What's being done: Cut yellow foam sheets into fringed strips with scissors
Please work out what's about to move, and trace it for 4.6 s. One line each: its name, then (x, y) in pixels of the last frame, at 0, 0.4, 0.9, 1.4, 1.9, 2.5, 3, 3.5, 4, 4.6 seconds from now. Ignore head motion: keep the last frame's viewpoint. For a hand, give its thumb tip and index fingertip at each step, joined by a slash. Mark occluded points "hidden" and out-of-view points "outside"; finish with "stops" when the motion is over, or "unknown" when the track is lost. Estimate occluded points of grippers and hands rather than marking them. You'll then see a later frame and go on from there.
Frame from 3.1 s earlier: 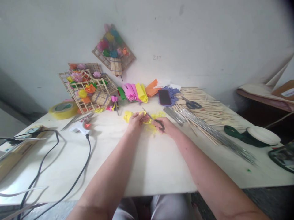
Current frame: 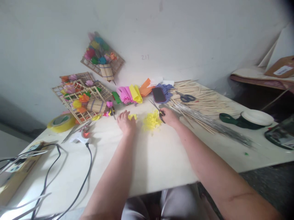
black-handled scissors: (159, 111) (159, 112) (158, 113) (163, 110) (160, 108) (158, 110) (155, 111) (154, 112) (151, 115) (149, 119)
yellow foam piece: hidden hidden hidden hidden (148, 118) (149, 115) (148, 117) (147, 113) (139, 111) (138, 111)
left hand: (133, 117)/(132, 113) (153, 124)/(153, 117) (154, 124)/(154, 123) (154, 122)/(151, 117) (150, 117)/(149, 120) (145, 115)/(146, 117) (148, 118)/(147, 119) (144, 115)/(144, 115) (138, 112)/(137, 112) (137, 112)/(137, 113)
right hand: (159, 117)/(158, 112) (161, 117)/(159, 112) (159, 117)/(159, 113) (162, 114)/(161, 109) (163, 113)/(160, 108) (154, 116)/(154, 110) (153, 118)/(152, 111) (149, 119)/(151, 113) (149, 119)/(150, 119) (146, 123)/(146, 122)

